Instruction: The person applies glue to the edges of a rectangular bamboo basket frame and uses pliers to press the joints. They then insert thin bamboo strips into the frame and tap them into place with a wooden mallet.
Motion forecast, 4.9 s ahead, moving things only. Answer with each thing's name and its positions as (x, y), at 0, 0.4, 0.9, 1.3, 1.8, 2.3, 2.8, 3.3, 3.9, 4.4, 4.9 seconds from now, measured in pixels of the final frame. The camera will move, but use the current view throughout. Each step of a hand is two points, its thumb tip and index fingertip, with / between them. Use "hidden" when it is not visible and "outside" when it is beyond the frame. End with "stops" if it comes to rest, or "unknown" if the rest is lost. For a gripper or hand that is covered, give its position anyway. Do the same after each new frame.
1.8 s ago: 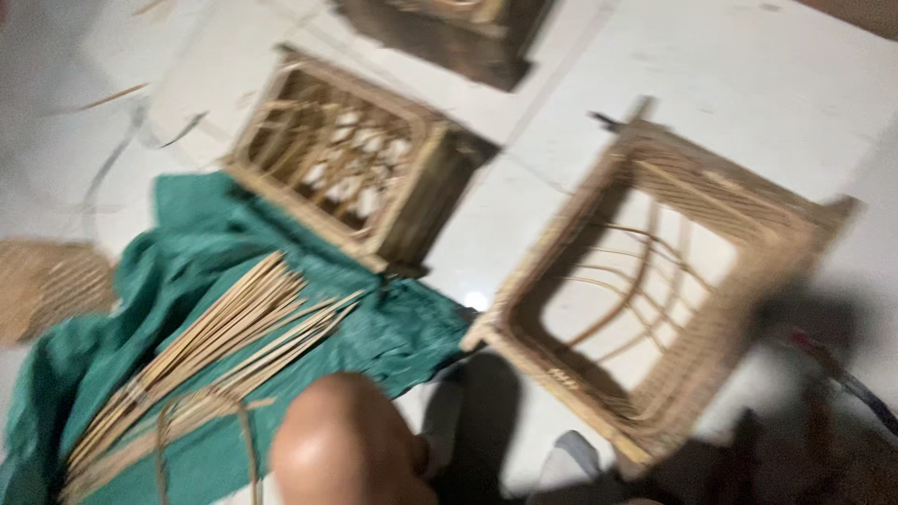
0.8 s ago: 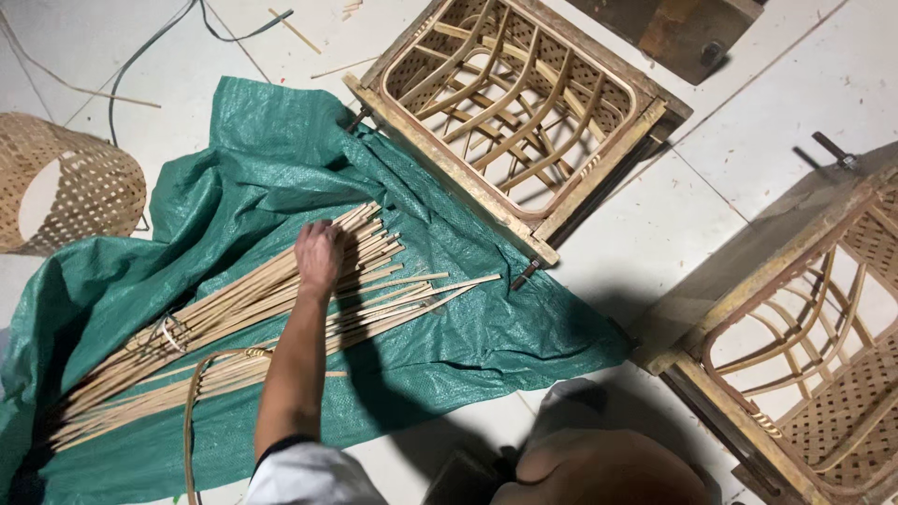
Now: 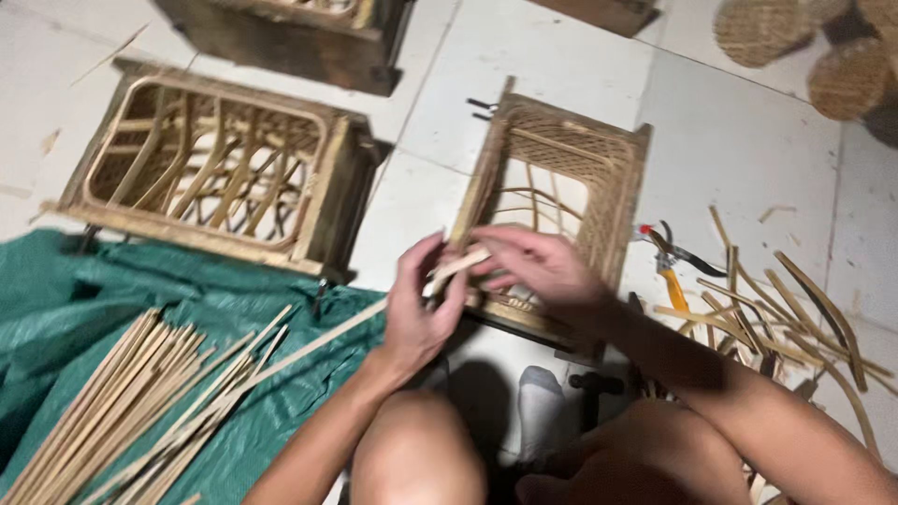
long thin bamboo strip: (274, 369) (321, 309) (437, 286) (461, 332) outside outside outside (556, 317) (566, 300) (547, 300) (553, 296)
left hand: (460, 276)/(436, 238) (423, 303)/(407, 282) (245, 342)/(262, 334) (149, 278)/(129, 268) (504, 166)/(529, 147) (502, 201)/(543, 188) (426, 296)/(425, 245) (544, 162)/(534, 103) (537, 194)/(549, 151) (509, 193)/(534, 149) (494, 242)/(501, 184)
right hand: (498, 263)/(475, 242) (473, 200)/(459, 189) (828, 124)/(814, 122) outside (720, 154)/(678, 166) (703, 162)/(648, 204) (712, 360)/(684, 331) (708, 254)/(749, 229) (665, 214)/(670, 192) (631, 216)/(640, 199) (626, 222)/(643, 200)

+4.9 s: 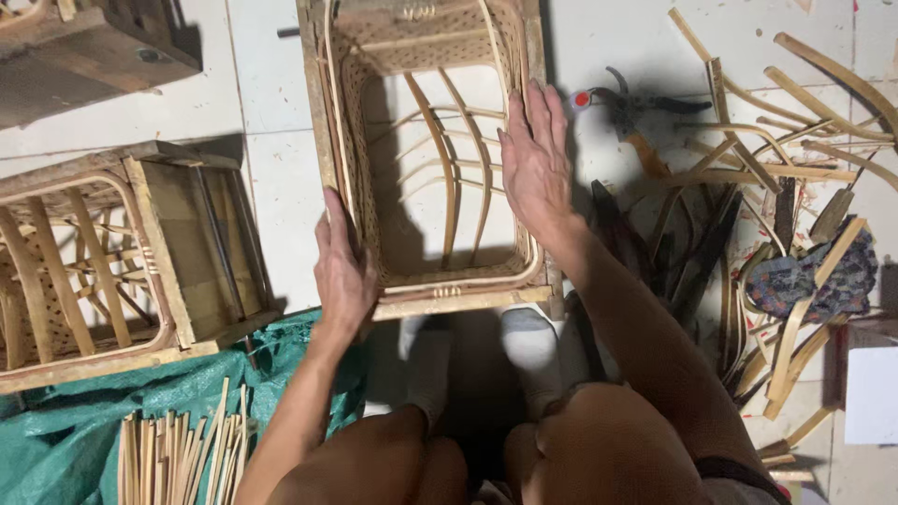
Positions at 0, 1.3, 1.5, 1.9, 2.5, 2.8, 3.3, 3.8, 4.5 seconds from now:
left hand: (364, 248)/(320, 191) (426, 227)/(423, 231) (438, 20)/outside (390, 36)/(394, 36) (416, 42)/(416, 49) (404, 65)/(406, 52) (477, 51)/(434, 8) (477, 49)/(430, 27) (383, 67)/(325, 5)
right hand: (506, 138)/(516, 97) (510, 138)/(519, 99) (513, 140)/(522, 101) (500, 143)/(543, 83) (493, 91)/(533, 53) (506, 80)/(526, 45) (494, 57)/(516, 33) (490, 53)/(509, 35) (426, 208)/(431, 203)

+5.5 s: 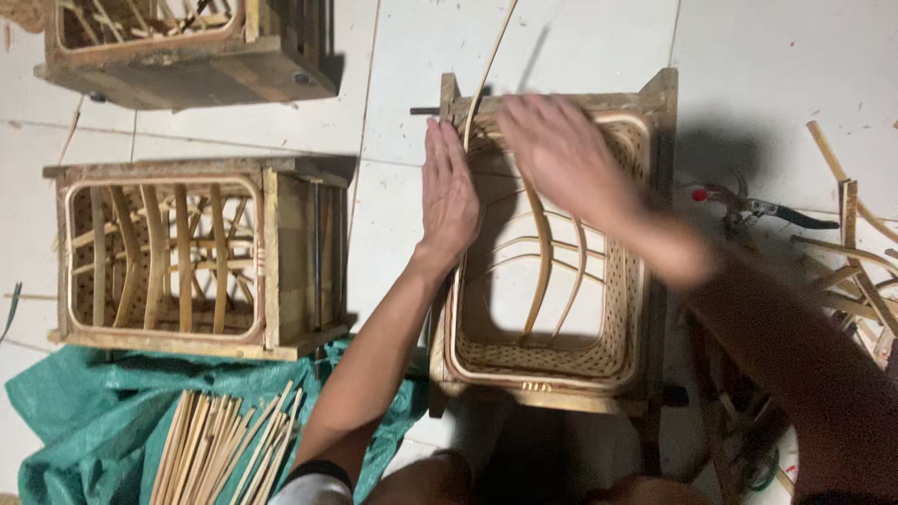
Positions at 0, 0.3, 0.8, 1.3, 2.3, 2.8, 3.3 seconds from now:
left hand: (456, 179)/(442, 122) (451, 189)/(434, 128) (466, 149)/(423, 113) (467, 155)/(428, 118) (463, 152)/(427, 111) (464, 155)/(429, 114) (469, 149)/(452, 95)
right hand: (523, 149)/(500, 111) (502, 99)/(503, 88) (523, 133)/(514, 130) (486, 128)/(477, 112) (443, 338)/(465, 350) (587, 148)/(591, 122) (586, 123)/(584, 115)

